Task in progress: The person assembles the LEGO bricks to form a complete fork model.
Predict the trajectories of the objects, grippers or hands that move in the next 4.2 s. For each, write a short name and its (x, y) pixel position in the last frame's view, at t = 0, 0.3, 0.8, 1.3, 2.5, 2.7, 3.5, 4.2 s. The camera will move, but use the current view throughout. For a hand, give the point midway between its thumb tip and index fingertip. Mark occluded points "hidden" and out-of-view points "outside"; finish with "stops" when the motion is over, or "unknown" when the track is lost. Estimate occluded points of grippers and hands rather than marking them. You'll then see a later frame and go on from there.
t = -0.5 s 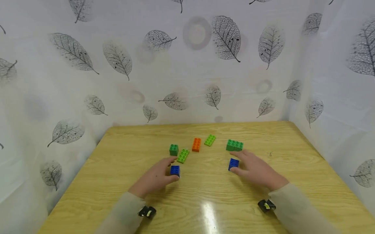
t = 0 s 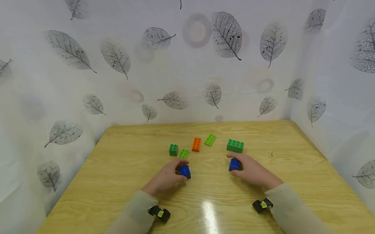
blue square brick: (185, 172) (186, 172) (194, 178) (198, 179) (203, 187) stops
blue square brick: (235, 164) (235, 165) (232, 166) (220, 169) (204, 178) stops
left hand: (187, 170) (188, 171) (196, 176) (199, 178) (204, 180) (203, 174) stops
right hand: (229, 163) (233, 165) (228, 163) (217, 167) (202, 177) stops

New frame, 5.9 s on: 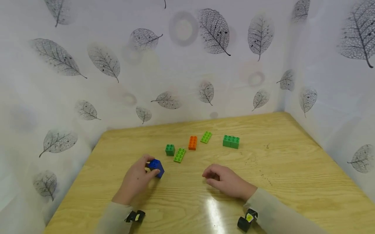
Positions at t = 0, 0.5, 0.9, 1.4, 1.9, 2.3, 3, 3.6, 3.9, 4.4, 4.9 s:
blue square brick: (159, 172) (141, 166) (131, 165) stops
blue square brick: (155, 165) (137, 159) (126, 157) stops
lime green flat plate: (180, 155) (180, 155) (180, 155) (180, 155) (180, 155) (180, 154) (184, 165) (190, 173) (192, 176) (191, 180) (191, 179)
lime green flat plate: (206, 137) (206, 137) (206, 137) (206, 137) (206, 137) (206, 138) (206, 150) (208, 166) (209, 174) (209, 179) (209, 178)
left hand: (157, 164) (137, 157) (126, 155) (124, 149) (168, 154) (181, 163) (179, 171) (186, 174) (187, 177) stops
right hand: (204, 179) (204, 179) (204, 178) (206, 174) (209, 138) (208, 138) (207, 150) (210, 166) (209, 174) (208, 179) (208, 178)

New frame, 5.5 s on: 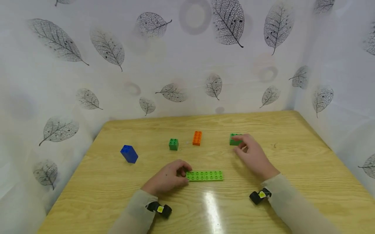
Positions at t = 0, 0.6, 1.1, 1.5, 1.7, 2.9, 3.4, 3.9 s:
green square brick: (240, 140) (240, 148) (227, 158) (221, 167) (220, 170) stops
right hand: (232, 144) (237, 147) (224, 156) (218, 166) (217, 170) (216, 170) (216, 172) (217, 167)

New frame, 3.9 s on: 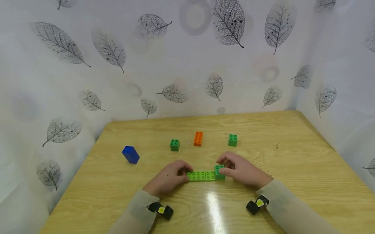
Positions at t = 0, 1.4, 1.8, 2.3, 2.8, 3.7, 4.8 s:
green square brick: (233, 140) (230, 142) (226, 151) (216, 153) (205, 169) (205, 173) (205, 174)
right hand: (218, 168) (231, 144) (228, 151) (219, 153) (206, 166) (205, 174) (205, 174)

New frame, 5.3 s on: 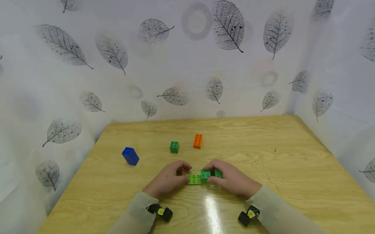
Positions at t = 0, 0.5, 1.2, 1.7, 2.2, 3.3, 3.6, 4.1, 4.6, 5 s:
green square brick: (175, 147) (175, 147) (174, 147) (174, 149) (176, 156) (191, 177) stops
left hand: (190, 173) (178, 150) (176, 144) (177, 148) (179, 154) (195, 178) (195, 179) (195, 176) stops

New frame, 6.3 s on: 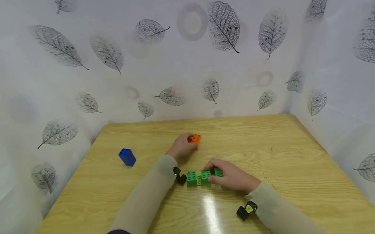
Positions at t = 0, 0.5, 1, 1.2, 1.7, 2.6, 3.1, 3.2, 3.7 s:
lime green flat plate: (199, 181) (198, 180) (198, 180) (197, 178) (199, 175) (195, 171) (196, 174) stops
lime green flat plate: hidden hidden (207, 183) (208, 181) (211, 177) (210, 171) (211, 173) stops
green square brick: (218, 173) (218, 172) (219, 172) (219, 169) (222, 166) (218, 163) (218, 166) stops
green square brick: (206, 176) (205, 175) (205, 175) (206, 173) (207, 168) (202, 166) (203, 169) stops
green square brick: (192, 178) (191, 177) (191, 177) (190, 174) (192, 169) (188, 165) (189, 169) stops
orange flat plate: (195, 140) (199, 147) (200, 159) (200, 163) (205, 180) stops
left hand: (195, 141) (195, 147) (196, 159) (196, 164) (198, 177) (193, 165) (193, 169) (193, 170) (193, 173)
right hand: (205, 175) (205, 174) (205, 174) (205, 172) (208, 167) (213, 164) (213, 167) (213, 168) (212, 170)

